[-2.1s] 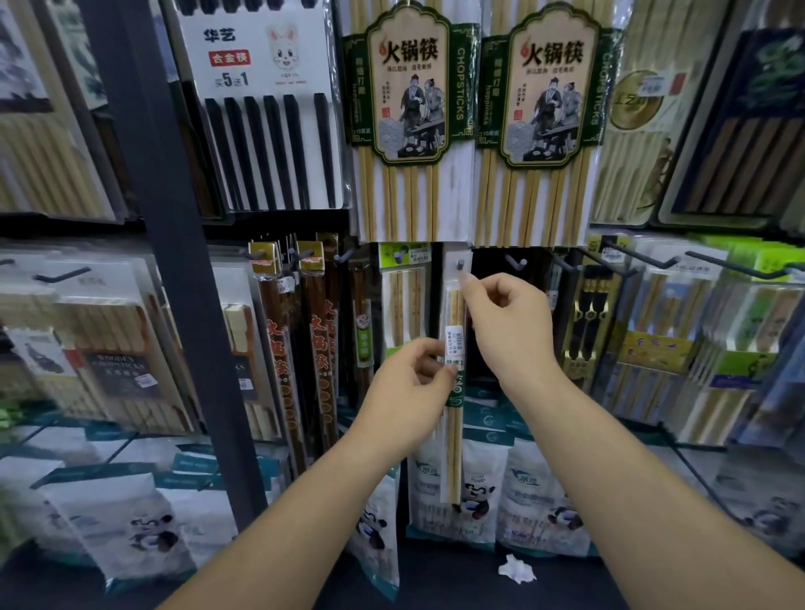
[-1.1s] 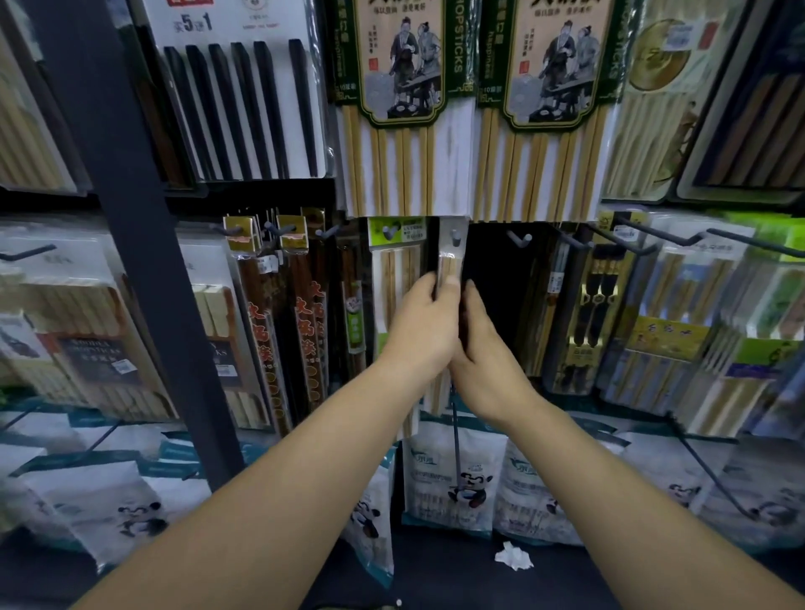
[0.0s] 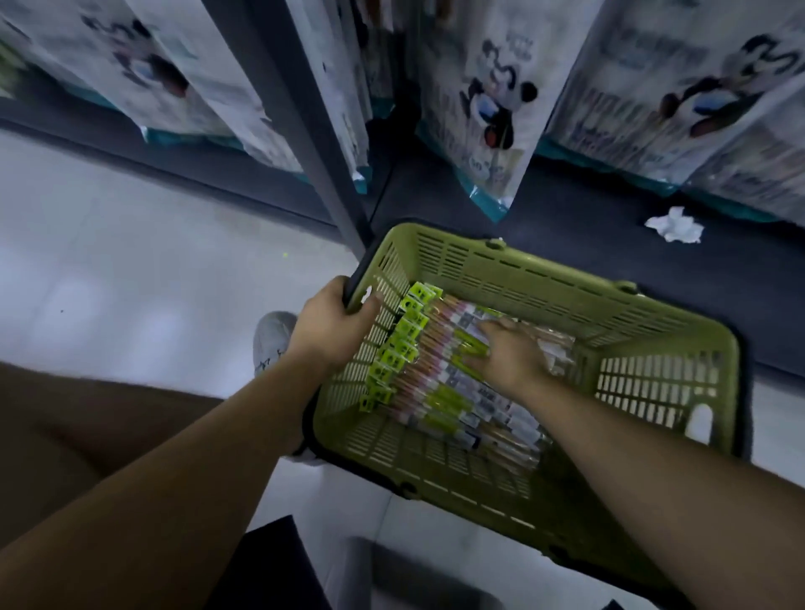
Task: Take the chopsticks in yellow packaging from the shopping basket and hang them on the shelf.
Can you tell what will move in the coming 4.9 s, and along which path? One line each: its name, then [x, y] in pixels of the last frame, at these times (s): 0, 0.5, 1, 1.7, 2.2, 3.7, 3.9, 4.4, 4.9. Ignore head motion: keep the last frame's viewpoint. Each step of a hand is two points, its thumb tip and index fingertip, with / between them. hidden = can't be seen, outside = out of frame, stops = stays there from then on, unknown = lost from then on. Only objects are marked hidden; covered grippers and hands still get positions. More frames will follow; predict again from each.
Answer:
large bunch of yellow chopstick packs: [472, 340] [471, 343] [450, 335] [362, 325] [368, 331] [374, 325] [373, 326] [376, 328] [442, 330]
left hand: [378, 290]/[361, 303] [375, 299]/[360, 299] [441, 329]/[439, 331] [380, 272]/[376, 290] [390, 301]/[391, 291] [400, 291]/[393, 282] [401, 292]/[394, 282] [403, 294]/[399, 287] [469, 309]/[459, 285]
right hand: [464, 355]/[480, 321] [476, 353]/[480, 327] [440, 358]/[435, 346] [451, 382]/[468, 338] [452, 375]/[467, 367] [457, 385]/[465, 365] [456, 382]/[467, 368] [463, 370]/[468, 372] [482, 318]/[480, 324]

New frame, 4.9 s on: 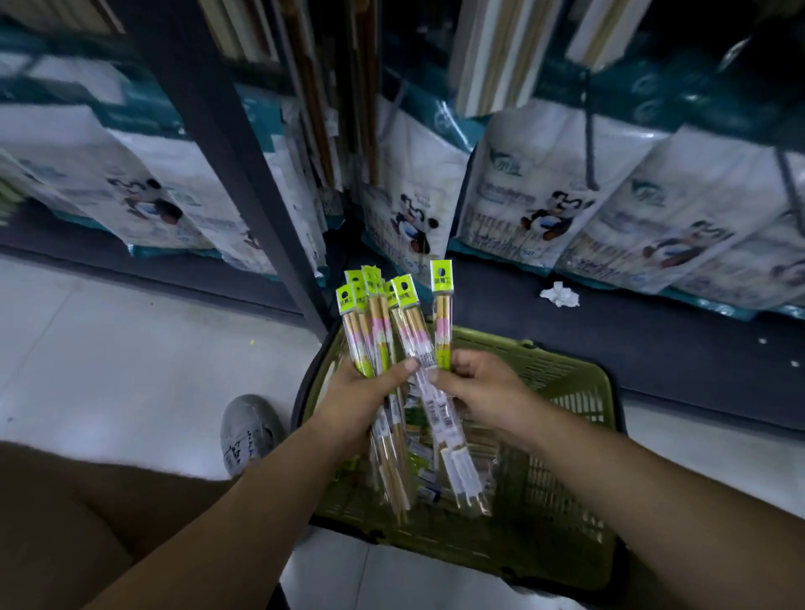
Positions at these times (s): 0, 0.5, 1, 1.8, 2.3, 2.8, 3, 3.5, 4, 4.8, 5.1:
large bunch of yellow chopstick packs: [396, 384] [447, 317] [558, 126] outside hidden outside hidden hidden hidden hidden hidden
yellow chopstick pack: [443, 371] [494, 318] [668, 154] hidden outside hidden hidden hidden hidden hidden hidden
left hand: [414, 365]/[406, 348] [491, 309]/[466, 282] [671, 134]/[669, 23] unknown
right hand: [425, 371]/[424, 376] [459, 336]/[505, 316] outside unknown

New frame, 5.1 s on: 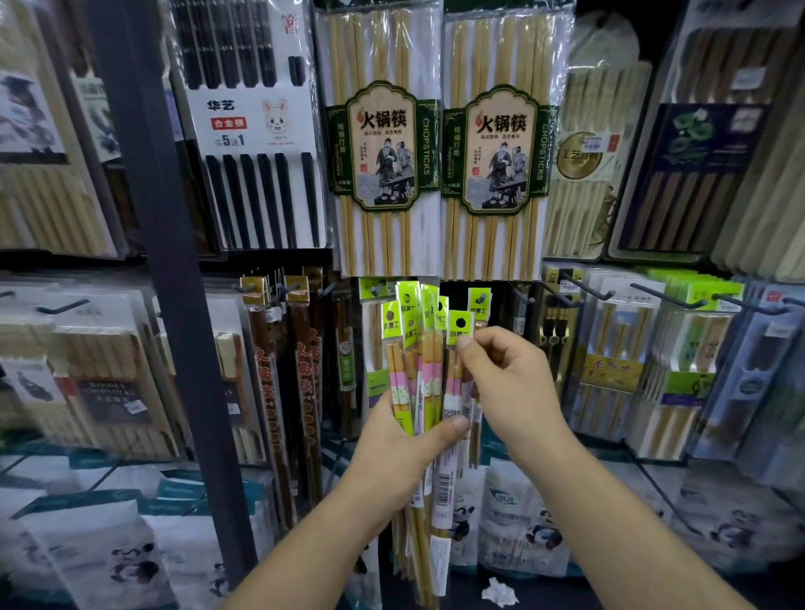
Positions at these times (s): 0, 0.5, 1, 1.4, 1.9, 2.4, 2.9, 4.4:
large bunch of yellow chopstick packs: [418, 430] [409, 433] [417, 436] [412, 433] [405, 431] [413, 432] [402, 432] [408, 437]
yellow chopstick pack: [448, 447] [480, 414] [475, 404] hidden hidden hidden hidden hidden
yellow chopstick pack: hidden hidden [442, 435] [458, 417] [475, 418] [476, 400] hidden hidden
yellow chopstick pack: hidden hidden hidden hidden hidden [441, 438] [467, 417] hidden
left hand: [466, 417]/[449, 385] [445, 414]/[434, 395] [453, 419]/[440, 399] [445, 409]/[439, 388] [438, 415]/[430, 402] [454, 418]/[433, 390] [447, 414]/[430, 400] [427, 392]/[438, 396]
right hand: [461, 334]/[455, 357] [489, 299]/[469, 308] [479, 328]/[473, 354] [469, 327]/[460, 341] [486, 309]/[473, 334] [482, 324]/[487, 341] [482, 314]/[470, 329] [471, 322]/[467, 341]

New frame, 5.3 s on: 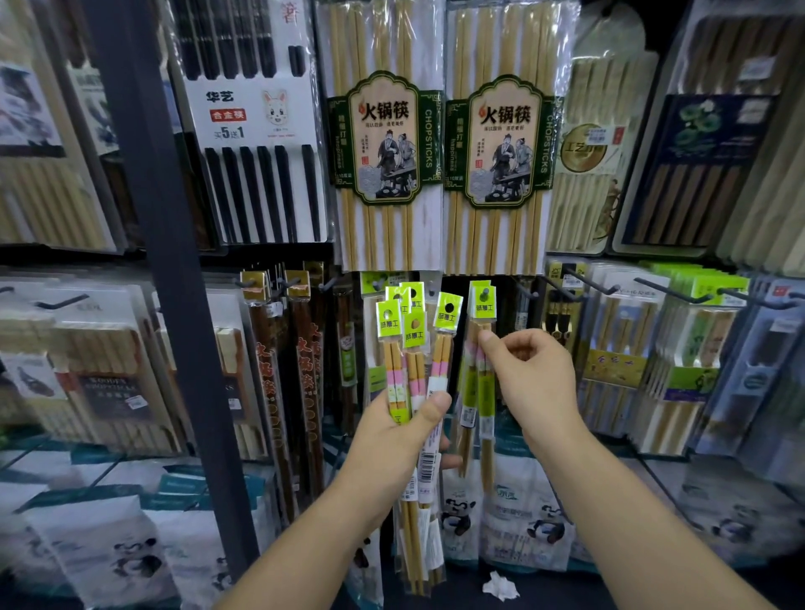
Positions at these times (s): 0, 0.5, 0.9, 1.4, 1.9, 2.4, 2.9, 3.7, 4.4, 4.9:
yellow chopstick pack: [433, 430] [447, 423] [488, 418] [479, 399] hidden hidden hidden hidden hidden hidden
yellow chopstick pack: hidden hidden hidden [431, 455] [466, 425] [484, 418] [476, 406] hidden hidden hidden
yellow chopstick pack: hidden hidden hidden hidden hidden hidden [438, 413] [481, 418] [474, 393] hidden
yellow chopstick pack: hidden hidden hidden hidden hidden hidden hidden hidden [434, 419] [482, 419]
left hand: [447, 396]/[443, 394] [433, 380]/[454, 394] [438, 388]/[442, 402] [452, 395]/[448, 397] [422, 381]/[435, 413] [420, 392]/[426, 403] [443, 399]/[442, 397] [433, 392]/[443, 392] [436, 382]/[446, 389] [442, 388]/[455, 393]
right hand: [487, 326]/[492, 347] [475, 325]/[464, 339] [494, 298]/[481, 326] [489, 324]/[484, 346] [483, 318]/[468, 333] [491, 305]/[478, 329] [466, 333]/[458, 345] [492, 308]/[478, 330] [490, 320]/[489, 347] [493, 314]/[481, 326]

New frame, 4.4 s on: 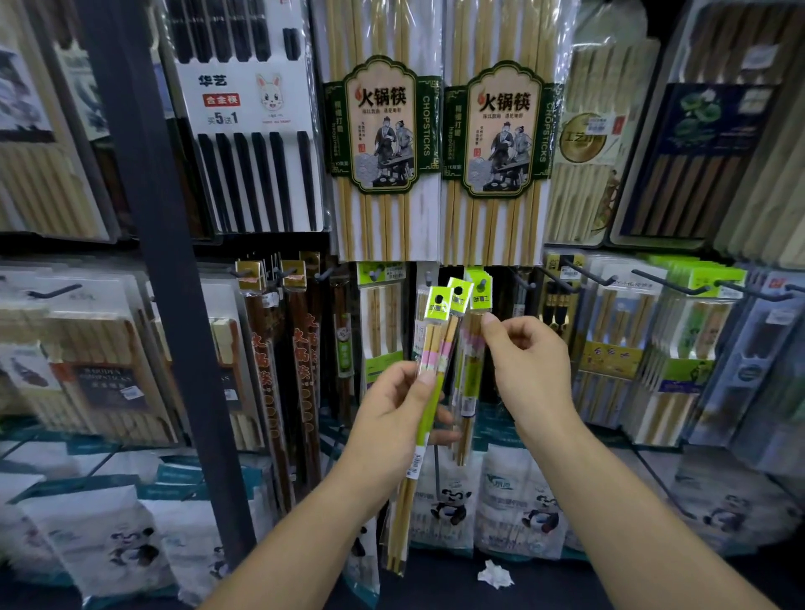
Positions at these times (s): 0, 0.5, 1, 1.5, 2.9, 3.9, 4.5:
yellow chopstick pack: [430, 409] [478, 409] [488, 409] [476, 385] hidden hidden hidden
yellow chopstick pack: hidden [426, 422] [429, 422] [449, 417] [466, 372] [466, 364] [465, 351]
left hand: [433, 372]/[442, 379] [438, 379]/[451, 384] [442, 377]/[453, 376] [463, 373]/[464, 365] [475, 319]/[449, 301] [469, 303]/[456, 292] [465, 305]/[446, 298]
right hand: [487, 311]/[486, 338] [490, 305]/[477, 316] [493, 298]/[479, 325] [485, 307]/[472, 327] [485, 311]/[488, 298] [478, 321]/[474, 299] [483, 326]/[479, 308]

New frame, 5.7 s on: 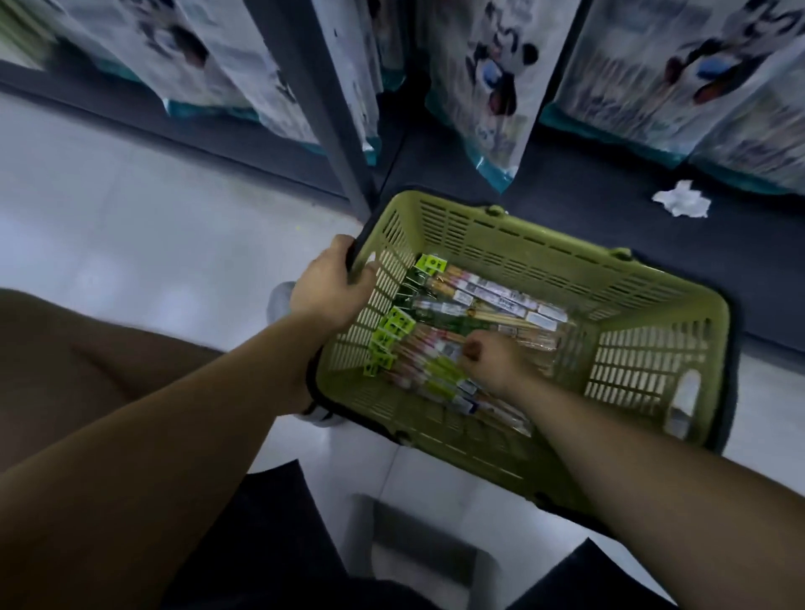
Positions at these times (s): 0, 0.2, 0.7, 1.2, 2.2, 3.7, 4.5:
small bunch of yellow chopstick packs: [453, 362] [453, 362] [465, 355] [422, 308] [404, 304] [488, 262] hidden
left hand: [372, 260]/[358, 261] [376, 258]/[360, 264] [377, 269]/[357, 248] [436, 292]/[447, 301] [420, 288]/[419, 298] [530, 259]/[547, 254] unknown
right hand: [460, 356]/[465, 358] [453, 366]/[460, 357] [463, 363]/[472, 355] [422, 316]/[426, 312] [512, 323]/[517, 310] [578, 127]/[576, 148] unknown

